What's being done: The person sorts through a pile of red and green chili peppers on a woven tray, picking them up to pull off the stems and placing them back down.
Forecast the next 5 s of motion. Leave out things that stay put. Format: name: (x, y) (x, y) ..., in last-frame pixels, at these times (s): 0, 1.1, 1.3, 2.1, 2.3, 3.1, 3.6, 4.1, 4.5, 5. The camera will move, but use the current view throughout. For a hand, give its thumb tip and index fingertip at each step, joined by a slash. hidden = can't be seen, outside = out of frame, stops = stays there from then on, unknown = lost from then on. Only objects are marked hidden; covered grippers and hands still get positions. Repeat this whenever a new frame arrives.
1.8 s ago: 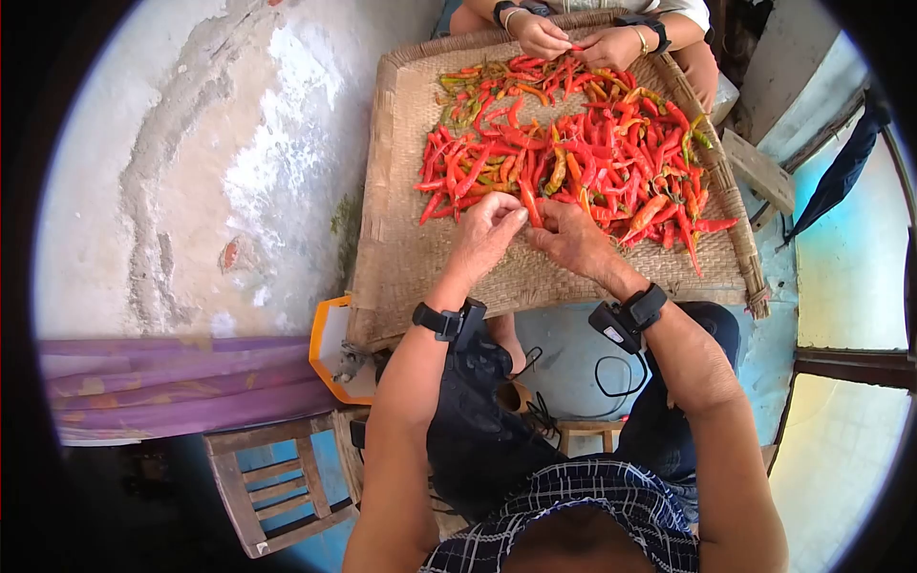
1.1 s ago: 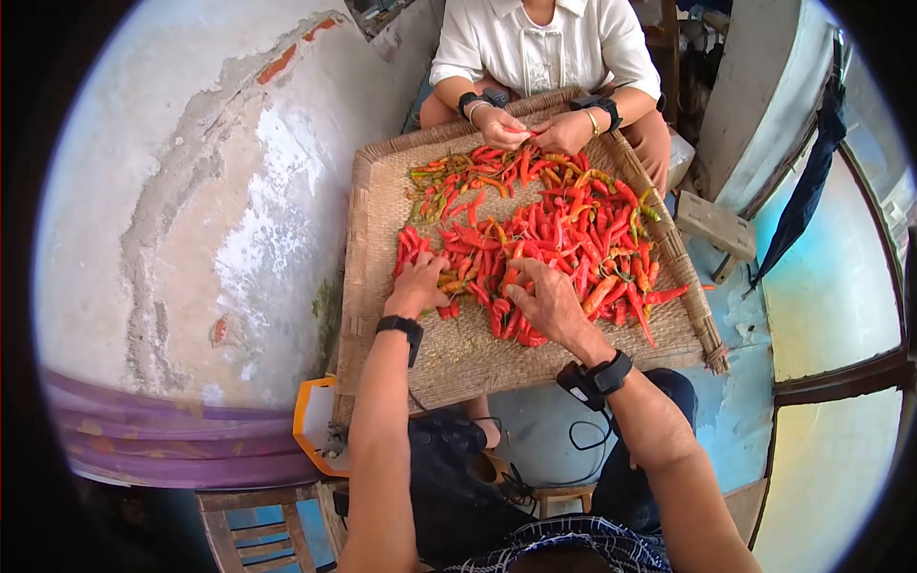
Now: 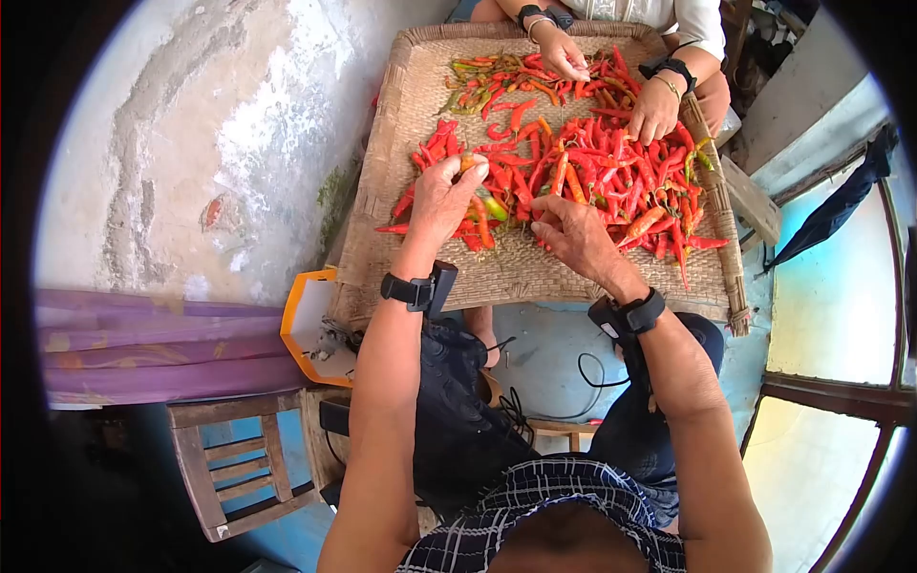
slender orange chili pepper: (470, 166) (498, 184) (526, 182) hidden hidden hidden hidden hidden hidden hidden
light green chili pepper: (493, 206) (561, 189) (574, 163) (574, 163) (574, 163) hidden hidden hidden hidden hidden
long red chili pepper: hidden hidden hidden hidden hidden (523, 197) (505, 175) (528, 201) hidden hidden
left hand: (484, 167)/(485, 164) (494, 168)/(501, 167) (530, 183)/(537, 182) (495, 208)/(500, 185) (471, 184)/(465, 155) (534, 208)/(528, 182) (500, 198)/(490, 184) (530, 196)/(526, 203) (517, 190)/(519, 191) (509, 190)/(500, 175)
right hand: (536, 227)/(536, 209) (565, 181)/(568, 166) (535, 215)/(533, 210) (568, 196)/(569, 180) (562, 202)/(560, 189) (539, 206)/(541, 203) (596, 162)/(592, 172) (552, 208)/(554, 192) (572, 183)/(579, 166) (582, 174)/(578, 177)

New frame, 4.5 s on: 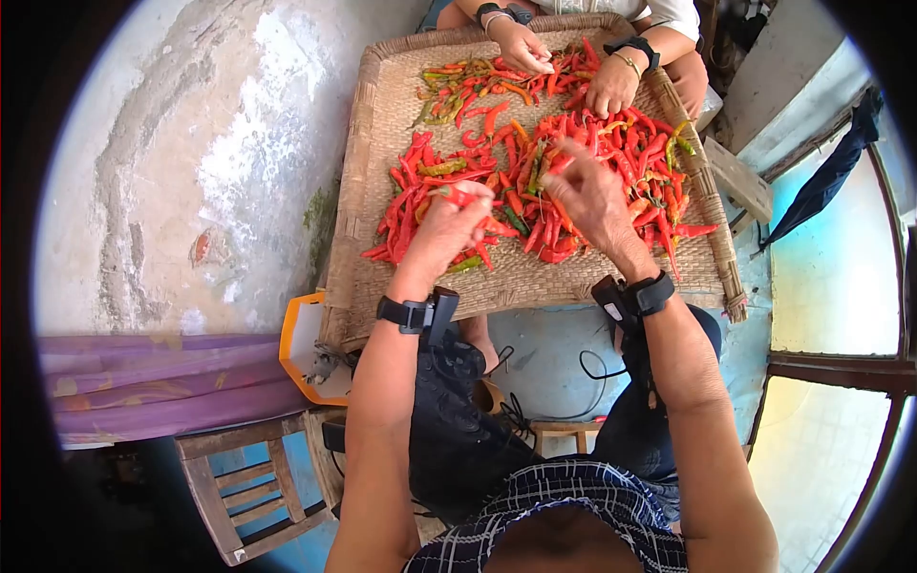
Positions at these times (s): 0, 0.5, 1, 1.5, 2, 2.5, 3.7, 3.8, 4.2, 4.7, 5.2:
handful of red and orange chilies: hidden hidden hidden (433, 185) (488, 190) (473, 188) (484, 185) (480, 184) (472, 178) (438, 167) (475, 175)
thin yellow-green chili pepper: hidden hidden hidden hidden hidden hidden (512, 185) (511, 184) (513, 181) (552, 157) hidden
left hand: (490, 199)/(493, 199) (485, 199)/(475, 184) (475, 205)/(473, 183) (447, 180)/(448, 168) (500, 199)/(500, 181) (484, 179)/(484, 166) (509, 193)/(508, 188) (508, 192)/(506, 189) (497, 183)/(495, 182) (464, 162)/(463, 166) (501, 172)/(501, 174)
right hand: (545, 185)/(552, 166) (556, 175)/(552, 178) (552, 186)/(557, 155) (529, 208)/(526, 188) (524, 215)/(530, 207) (514, 210)/(515, 190) (516, 204)/(515, 214) (518, 198)/(518, 210) (522, 196)/(523, 209) (550, 172)/(550, 169) (518, 200)/(528, 186)

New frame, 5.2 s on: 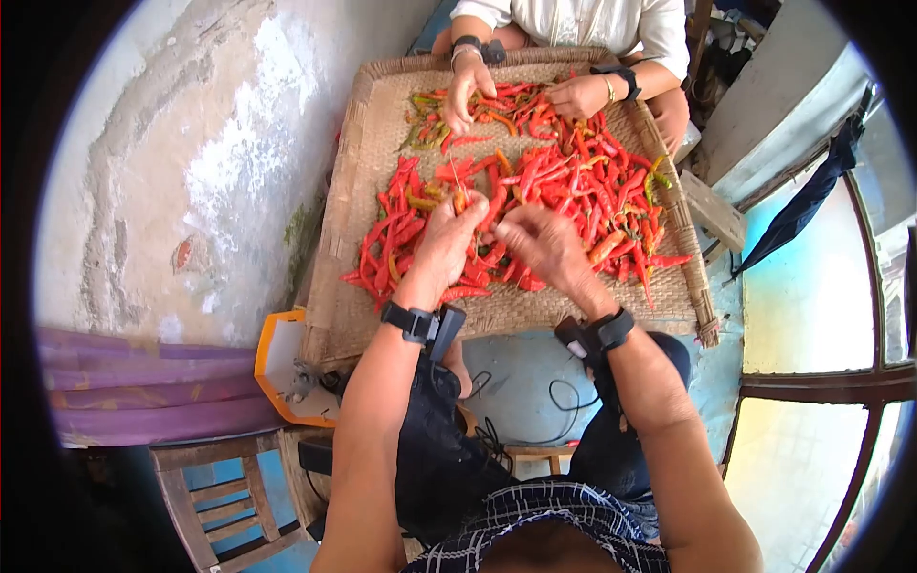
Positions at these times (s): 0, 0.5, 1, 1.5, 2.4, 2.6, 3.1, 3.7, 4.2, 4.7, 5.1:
handful of red and orange chilies: (461, 203) (480, 216) (477, 212) (458, 216) (459, 205) (452, 220) (455, 218) (458, 215) (447, 209) (434, 203) (459, 207)
red chili pepper: hidden hidden hidden hidden (487, 222) (512, 201) hidden hidden hidden hidden hidden
left hand: (487, 201)/(486, 203) (499, 212)/(509, 212) (497, 202)/(511, 190) (471, 212)/(466, 211) (478, 210)/(482, 204) (464, 224)/(462, 218) (496, 272)/(483, 259) (480, 219)/(480, 219) (469, 257)/(462, 250) (456, 213)/(454, 210) (479, 211)/(479, 210)
right hand: (502, 230)/(512, 217) (510, 224)/(515, 235) (509, 223)/(510, 203) (541, 201)/(552, 186) (499, 249)/(503, 244) (515, 231)/(519, 211) (530, 215)/(530, 199) (507, 239)/(510, 233) (534, 210)/(539, 190) (518, 228)/(518, 217) (501, 240)/(502, 227)

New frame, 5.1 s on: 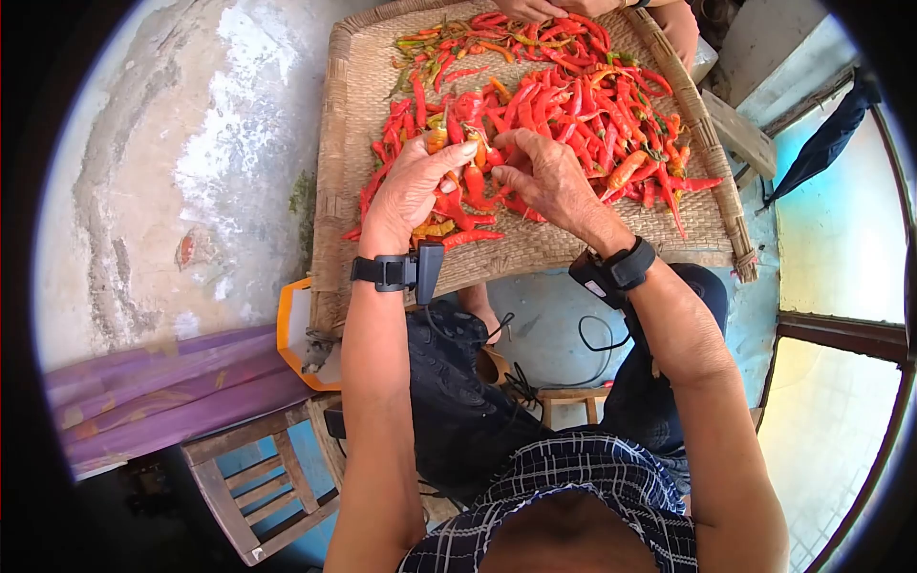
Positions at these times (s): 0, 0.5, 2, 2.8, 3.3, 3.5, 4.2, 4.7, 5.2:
handful of red and orange chilies: (449, 140) (456, 145) (436, 136) (450, 138) (481, 137) hidden hidden hidden hidden
left hand: (470, 141)/(473, 141) (474, 150)/(476, 141) (458, 135)/(469, 123) (463, 136)/(474, 131) (456, 128)/(470, 138) (417, 116)/(436, 119) (477, 228)/(493, 190) (473, 231)/(482, 210) (467, 166)/(477, 153)
right hand: (502, 170)/(502, 156) (522, 135)/(532, 125) (527, 122)/(537, 96) (516, 141)/(522, 121) (526, 128)/(526, 128) (537, 114)/(543, 99) (525, 131)/(538, 96) (516, 158)/(515, 140) (496, 184)/(491, 157)

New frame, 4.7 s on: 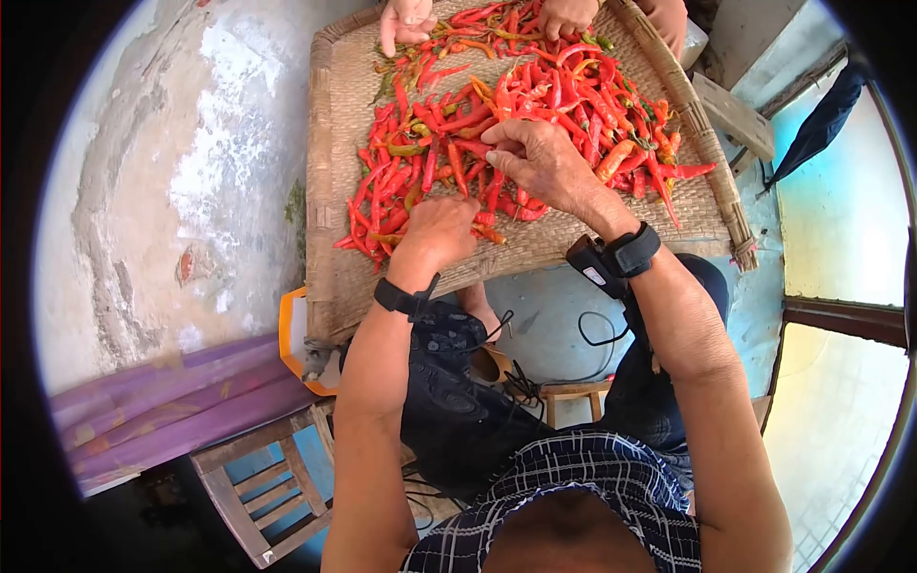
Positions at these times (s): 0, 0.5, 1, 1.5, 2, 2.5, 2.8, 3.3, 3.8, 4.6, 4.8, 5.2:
handful of red and orange chilies: hidden (443, 169) (445, 166) (424, 153) (402, 150) (396, 149) (388, 145) (422, 136) (462, 150) (461, 164) (479, 118) hidden
left hand: (460, 232)/(469, 211) (444, 169)/(455, 155) (444, 163)/(455, 146) (438, 147)/(436, 134) (405, 141)/(415, 140) (387, 139)/(396, 127) (383, 140)/(388, 127) (438, 138)/(437, 131) (476, 155)/(479, 159) (430, 136)/(464, 132) (418, 146)/(412, 136) (466, 189)/(434, 164)
right hand: (494, 157)/(493, 139) (476, 185)/(470, 158) (477, 181)/(485, 176) (458, 191)/(471, 183) (488, 135)/(495, 107) (485, 169)/(487, 169) (493, 131)/(499, 121) (463, 178)/(475, 174) (470, 147)/(482, 159) (469, 183)/(479, 172) (484, 145)/(488, 134) (487, 144)/(489, 126)

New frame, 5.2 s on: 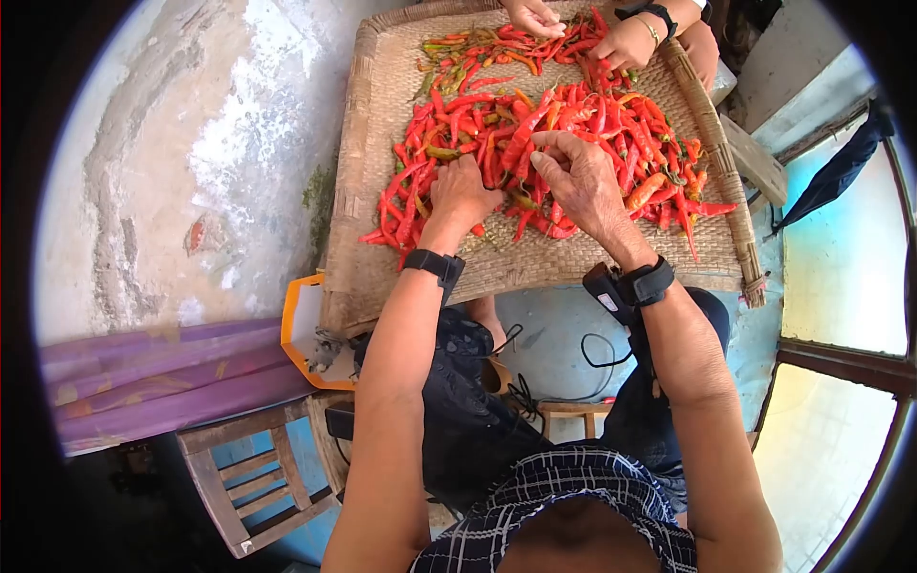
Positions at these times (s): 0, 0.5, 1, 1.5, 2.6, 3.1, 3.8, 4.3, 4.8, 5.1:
handful of mostly red chilies: hidden (460, 128) (481, 143) (437, 141) (494, 148) (498, 154) (484, 161) (490, 157) (479, 141) (476, 144)
yellow-orange chili pepper: hidden (485, 142) (524, 136) (547, 124) hidden hidden hidden hidden hidden hidden
red chili pepper: hidden hidden hidden hidden hidden hidden hidden (495, 190) (523, 165) (539, 134)
left hand: (500, 199)/(470, 170) (485, 151)/(478, 140) (510, 158)/(511, 149) (463, 135)/(467, 135) (521, 175)/(519, 154) (524, 186)/(521, 160) (489, 144)/(509, 153) (499, 160)/(505, 147) (497, 147)/(498, 136) (494, 151)/(497, 136)
right hand: (538, 158)/(539, 141) (530, 174)/(530, 157) (516, 165)/(520, 175) (556, 140)/(565, 128) (520, 167)/(526, 159) (527, 165)/(535, 170) (509, 195)/(519, 175) (543, 143)/(558, 130) (506, 191)/(523, 184) (533, 159)/(546, 135)

